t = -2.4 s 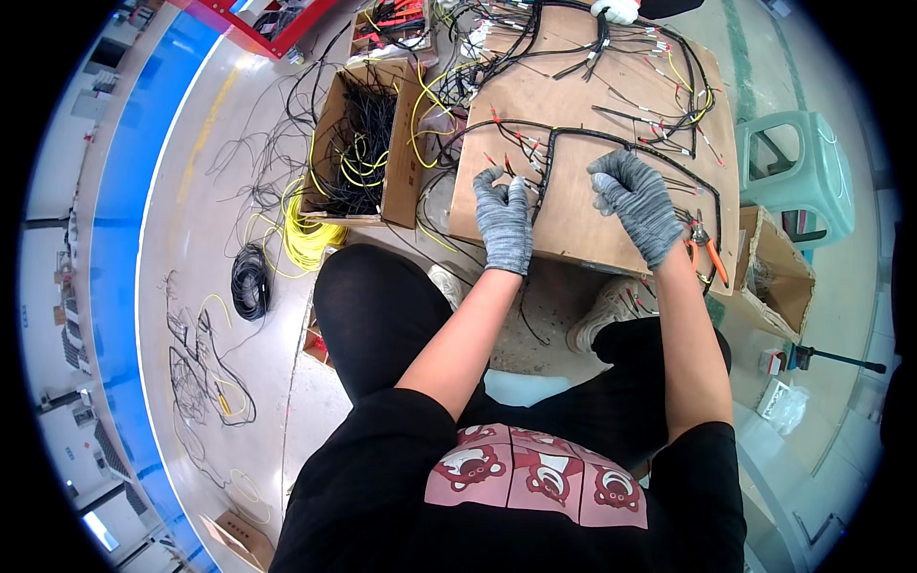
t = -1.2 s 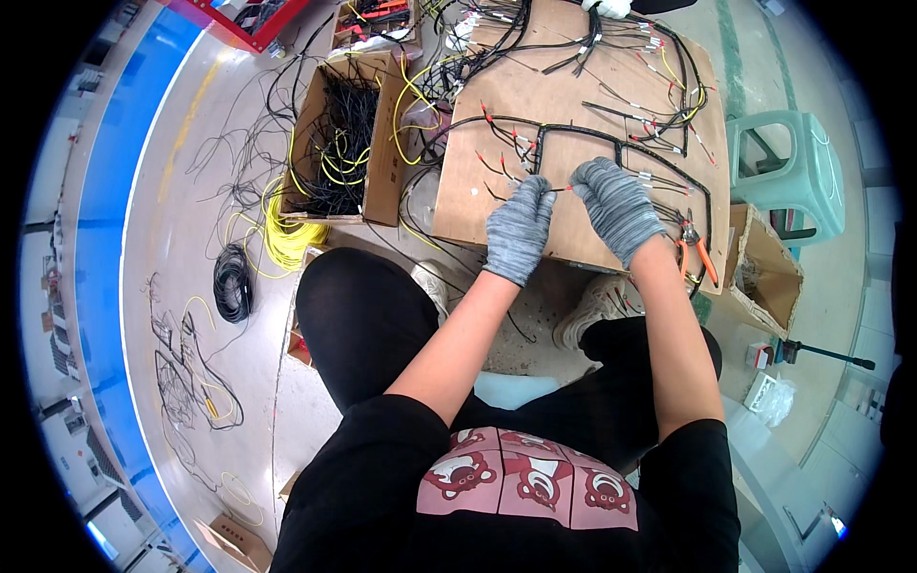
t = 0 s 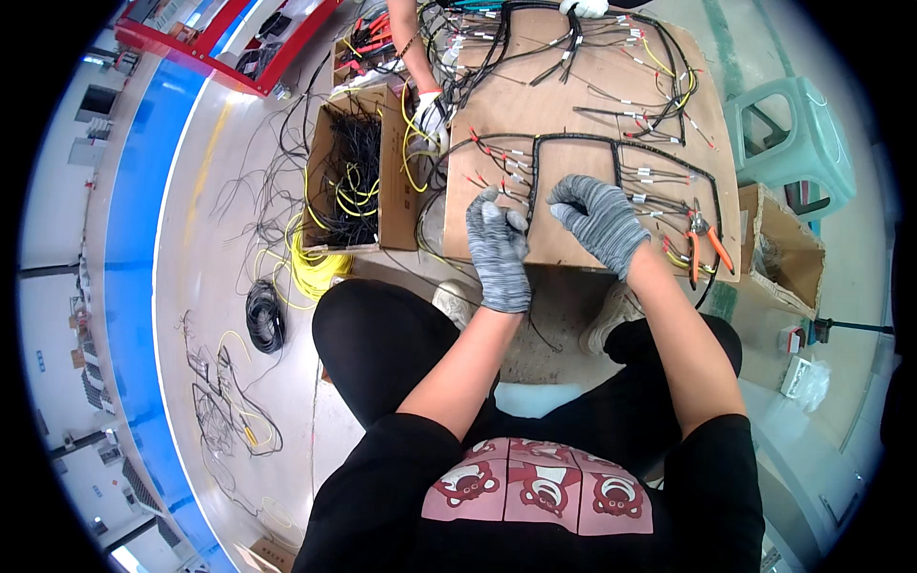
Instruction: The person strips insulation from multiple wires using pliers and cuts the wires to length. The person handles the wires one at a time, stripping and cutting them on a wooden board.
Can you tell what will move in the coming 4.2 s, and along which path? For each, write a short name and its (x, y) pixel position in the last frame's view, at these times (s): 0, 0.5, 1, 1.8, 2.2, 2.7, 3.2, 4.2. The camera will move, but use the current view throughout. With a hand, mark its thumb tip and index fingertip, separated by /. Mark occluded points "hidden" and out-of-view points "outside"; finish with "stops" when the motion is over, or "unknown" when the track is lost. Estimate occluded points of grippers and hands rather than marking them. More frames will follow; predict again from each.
left hand: (492, 205)/(500, 191) (477, 227)/(499, 208) (514, 237)/(522, 217) (473, 228)/(475, 219) (523, 211)/(524, 208) (547, 212)/(543, 207) (546, 207)/(539, 202) (310, 388)/(321, 372)
right hand: (560, 206)/(558, 198) (531, 254)/(525, 238) (533, 253)/(535, 239) (542, 228)/(535, 221) (558, 188)/(551, 185) (563, 191)/(559, 190) (567, 198)/(562, 188) (747, 236)/(746, 219)

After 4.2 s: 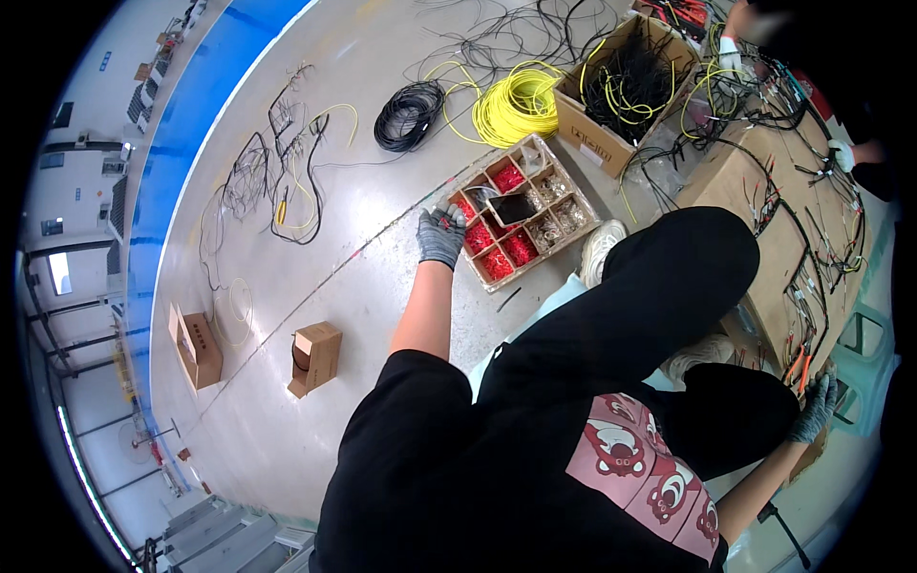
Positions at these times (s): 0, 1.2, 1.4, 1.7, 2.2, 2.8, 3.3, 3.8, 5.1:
red and blue crimping pliers: hidden hidden hidden (622, 474) (622, 474) (616, 469) (618, 459) (615, 448) (762, 519)
left hand: (419, 209)/(445, 202) (452, 172)/(453, 166) (514, 114)/(518, 107) (693, 115)/(695, 106) (724, 154)/(719, 138) (728, 145)/(719, 128) (732, 151)/(726, 135) (766, 214)/(766, 208) unknown
right hand: (825, 378)/(829, 368) (785, 441)/(789, 437) (710, 465)/(711, 464) (645, 438)/(647, 435) (632, 453)/(632, 451) (619, 451)/(621, 455) (621, 439)/(617, 455) (616, 432)/(612, 433) (748, 512)/(750, 515)

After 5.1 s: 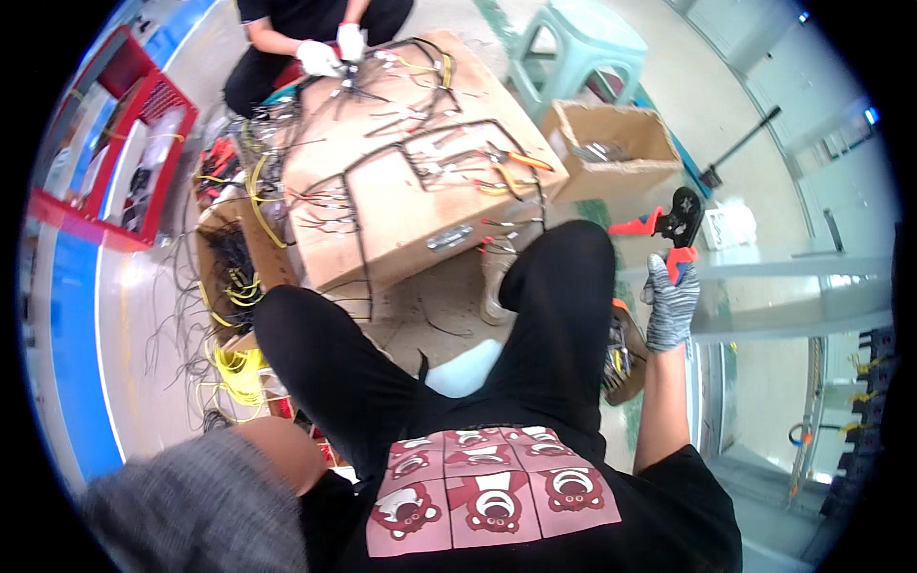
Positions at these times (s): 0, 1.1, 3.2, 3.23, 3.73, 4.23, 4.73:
red and blue crimping pliers: (673, 233) (595, 71) (505, 96) (504, 97) (489, 124) (480, 133) (475, 137)
left hand: (252, 516)/(170, 496) (446, 142)/(446, 145) (449, 136)/(449, 133) (448, 135)/(448, 132) (442, 136)/(441, 134) (425, 128)/(430, 126) (438, 132)/(440, 132)
right hand: (652, 261)/(660, 256) (590, 87)/(573, 58) (492, 108)/(493, 95) (491, 110)/(493, 99) (479, 143)/(483, 130) (473, 151)/(481, 127) (471, 153)/(477, 149)

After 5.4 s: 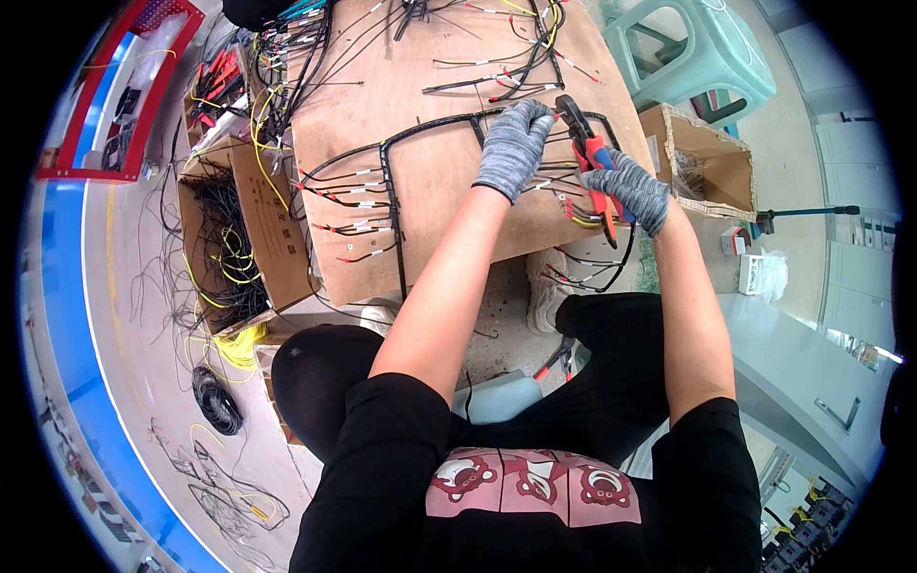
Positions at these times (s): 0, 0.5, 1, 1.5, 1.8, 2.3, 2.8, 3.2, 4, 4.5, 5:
red and blue crimping pliers: (589, 150) (585, 151) (582, 160) (586, 149) (651, 128) (635, 139) (584, 149) (581, 155) stops
left hand: (549, 117)/(543, 117) (548, 118)/(542, 119) (551, 122)/(544, 118) (542, 119)/(536, 114) (532, 119)/(535, 113) (554, 131)/(549, 122) (523, 113)/(528, 112) (546, 121)/(544, 116) (553, 121)/(546, 117) stops
right hand: (581, 178)/(583, 163) (583, 181)/(592, 148) (589, 193)/(587, 163) (594, 176)/(601, 144) (630, 153)/(644, 126) (618, 168)/(623, 141) (580, 185)/(591, 150) (574, 187)/(575, 163) (584, 186)/(588, 161) (586, 189)/(592, 174) (581, 194)/(590, 173)

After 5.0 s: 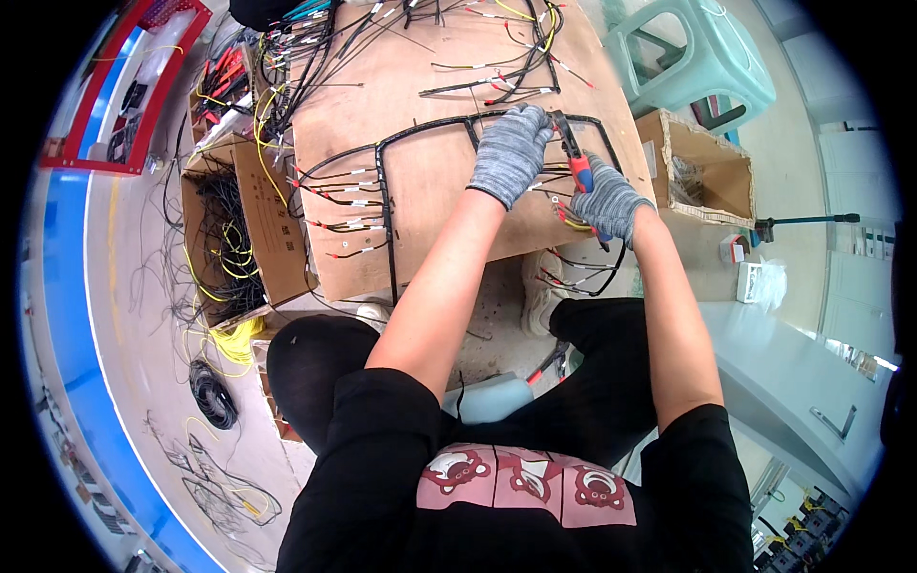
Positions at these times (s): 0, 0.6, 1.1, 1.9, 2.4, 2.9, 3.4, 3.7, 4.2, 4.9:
red and blue crimping pliers: (576, 162) (622, 145) (686, 156) (571, 168) (578, 167) (579, 171) (579, 171) (575, 169) (577, 173) (703, 198)
left hand: (550, 129)/(539, 122) (536, 134)/(534, 121) (549, 145)/(548, 131) (526, 133)/(527, 129) (543, 137)/(539, 136) (551, 138)/(539, 135) (551, 137)/(541, 132) (550, 135)/(541, 130) (548, 139)/(538, 134) (532, 143)/(534, 131)
right hand: (574, 197)/(583, 176) (615, 173)/(632, 140) (677, 168)/(664, 145) (563, 204)/(573, 185) (571, 202)/(574, 183) (575, 207)/(589, 165) (574, 208)/(584, 175) (569, 206)/(585, 175) (571, 209)/(584, 179) (675, 214)/(679, 186)

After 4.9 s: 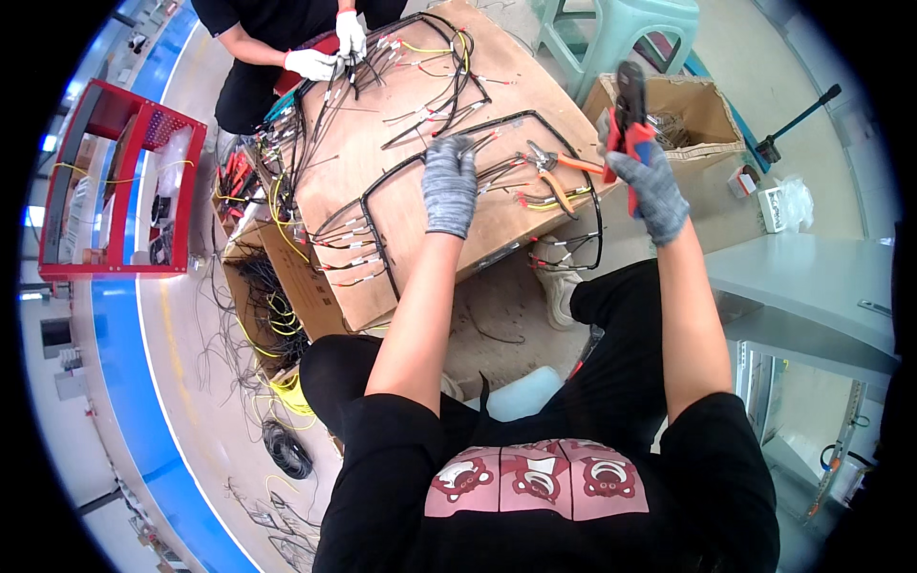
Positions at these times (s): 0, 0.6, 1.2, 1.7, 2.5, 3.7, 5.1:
red and blue crimping pliers: (630, 132) (541, 195) (528, 191) (525, 192) (573, 162) (538, 195) (525, 206)
left hand: (471, 153)/(470, 142) (490, 165)/(491, 162) (491, 165)/(486, 162) (494, 166)/(487, 164) (490, 161)/(486, 151) (474, 178)/(477, 172) (497, 179)/(489, 176)
right hand: (606, 158)/(608, 133) (529, 221)/(537, 194) (519, 219)/(525, 206) (523, 222)/(533, 206) (555, 185)/(558, 169) (531, 228)/(535, 202) (532, 229)/(537, 203)

